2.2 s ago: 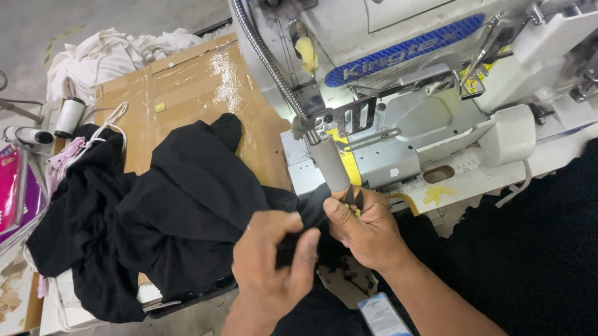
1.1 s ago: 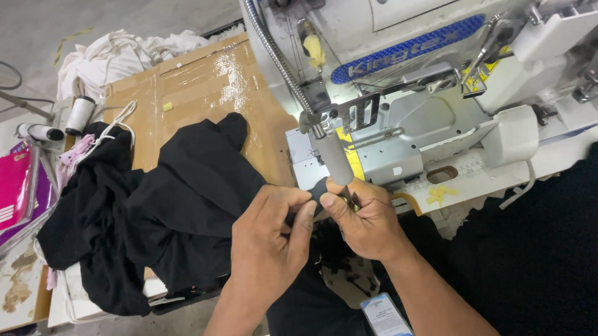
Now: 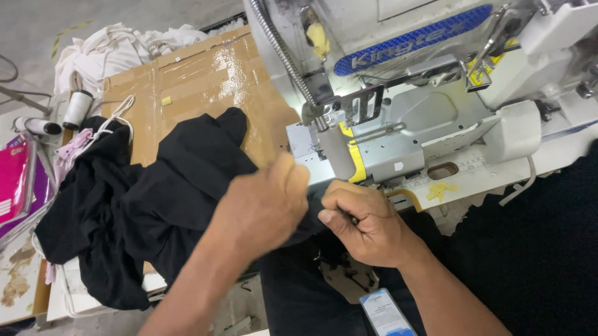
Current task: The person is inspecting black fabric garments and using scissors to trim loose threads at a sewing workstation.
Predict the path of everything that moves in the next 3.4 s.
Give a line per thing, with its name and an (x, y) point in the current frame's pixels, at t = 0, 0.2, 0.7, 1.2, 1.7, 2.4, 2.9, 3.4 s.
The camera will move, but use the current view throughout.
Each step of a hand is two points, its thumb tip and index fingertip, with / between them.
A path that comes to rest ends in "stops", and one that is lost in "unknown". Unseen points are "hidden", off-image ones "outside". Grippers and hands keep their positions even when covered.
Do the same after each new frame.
black garment: (192, 191) (188, 190) (194, 190) (216, 186) (205, 175) (200, 191) (204, 203) (200, 195)
yellow thread snips: (349, 217) (355, 203) (514, 190) hidden hidden (559, 215) hidden hidden
left hand: (296, 185)/(286, 194) (322, 208)/(300, 175) (232, 155)/(246, 168) (187, 144)/(200, 149) (195, 177)/(210, 198) (152, 223)/(162, 245) (228, 280)/(211, 297) (257, 272)/(224, 260)
right hand: (325, 211)/(335, 220) (330, 198)/(338, 209) (471, 186)/(473, 203) unknown

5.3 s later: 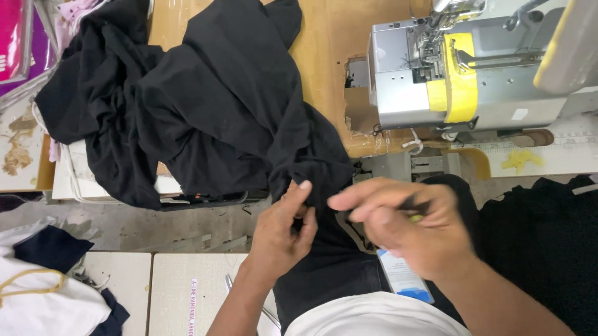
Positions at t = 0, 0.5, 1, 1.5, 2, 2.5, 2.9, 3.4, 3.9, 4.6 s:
black garment: (234, 107) (233, 110) (233, 106) (233, 109) (230, 101) (230, 104) (238, 99) (248, 104) (254, 109) (254, 104)
yellow thread snips: (413, 212) (377, 209) (351, 206) (332, 205) (381, 188) (378, 184) (376, 181) (397, 168) (398, 162) (384, 176)
left hand: (309, 212)/(302, 186) (296, 217)/(309, 210) (300, 224)/(308, 207) (299, 209)/(280, 189) (308, 207)/(310, 181) (295, 162)/(305, 157) (306, 172)/(309, 156) (319, 168)/(333, 163) (311, 140)/(324, 164) (363, 141)/(365, 161)

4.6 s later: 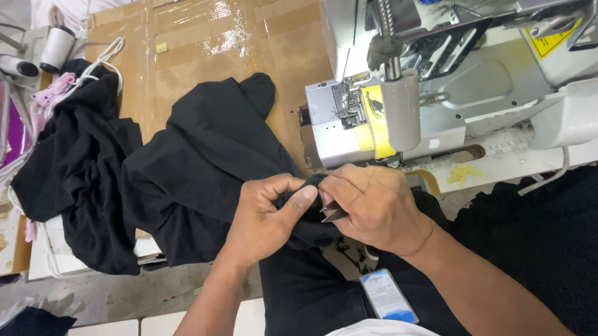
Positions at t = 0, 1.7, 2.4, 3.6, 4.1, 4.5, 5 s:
black garment: (210, 168) (216, 174) (210, 175) (209, 174) (212, 166) (200, 160) (200, 160)
yellow thread snips: (335, 213) hidden (360, 220) (352, 227) hidden hidden hidden
left hand: (312, 185)/(317, 201) (276, 186)/(270, 220) (301, 194)/(295, 220) (304, 193)/(299, 227) (166, 105)/(174, 132) (98, 89)/(94, 106) (291, 324)/(288, 314)

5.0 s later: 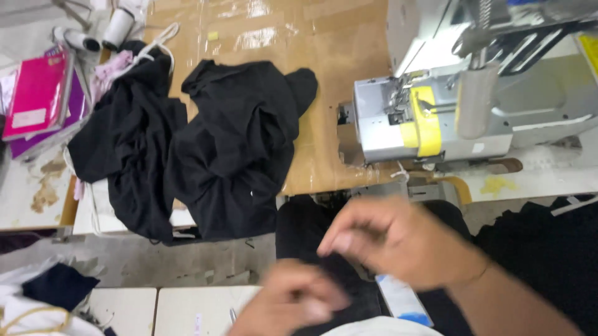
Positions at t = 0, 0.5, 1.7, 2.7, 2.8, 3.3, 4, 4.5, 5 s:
black garment: (238, 145) (238, 145) (238, 145) (238, 145) (238, 145) (245, 142) (246, 153) (258, 156) (261, 162)
yellow thread snips: hidden (306, 180) (436, 231) hidden hidden hidden (562, 80) stops
left hand: (314, 307)/(309, 299) (64, 276)/(88, 282) (321, 231)/(322, 234) (342, 249)/(345, 243) (324, 232)/(323, 232) (237, 91)/(228, 106) (286, 232)/(277, 235) (288, 212)/(292, 207) (382, 318)/(382, 320)
right hand: (337, 246)/(332, 256) (284, 192)/(302, 180) (414, 246)/(418, 217) (532, 201)/(523, 170) (546, 159)/(549, 120) (549, 64)/(553, 90) (307, 166)/(315, 140) (363, 198)/(355, 193) (355, 262)/(351, 230)

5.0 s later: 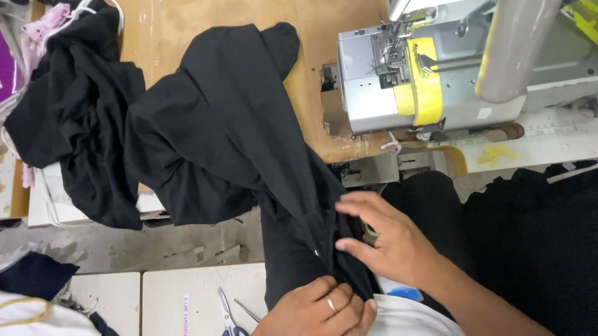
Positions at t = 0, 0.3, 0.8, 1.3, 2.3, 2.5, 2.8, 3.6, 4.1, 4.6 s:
black garment: (234, 135) (235, 136) (229, 124) (225, 110) (242, 108) (246, 108) (246, 106) (238, 108) (239, 106) (240, 111)
left hand: (370, 302)/(369, 305) (369, 319)/(360, 311) (290, 146)/(289, 141) (300, 136)/(312, 124) (310, 142)/(311, 145) (322, 157)/(319, 150) (315, 178)/(318, 180) (331, 192)/(330, 184) (335, 195)/(329, 195) (325, 188)/(322, 191)
right hand: (341, 244)/(338, 209) (339, 233)/(334, 227) (368, 206)/(360, 203) (379, 173)/(366, 166) (372, 170)/(370, 169) (378, 166)/(379, 168) (368, 192)/(388, 194) (341, 209)/(353, 194) (333, 207)/(340, 185) (325, 201)/(327, 178)

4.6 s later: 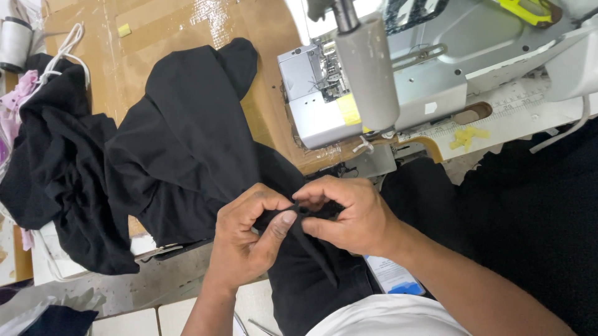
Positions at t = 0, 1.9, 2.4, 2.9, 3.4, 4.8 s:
black garment: (201, 149) (148, 147) (164, 139) (164, 143) (174, 154) (141, 151)
left hand: (291, 212)/(291, 214) (68, 116)/(93, 132) (238, 199)/(247, 197) (258, 202)/(265, 206) (270, 186)/(264, 181) (270, 136)/(260, 120)
right hand: (299, 220)/(297, 198) (201, 203)/(207, 207) (263, 200)/(256, 170) (281, 209)/(280, 202) (278, 216)/(281, 205) (276, 124)/(269, 123)

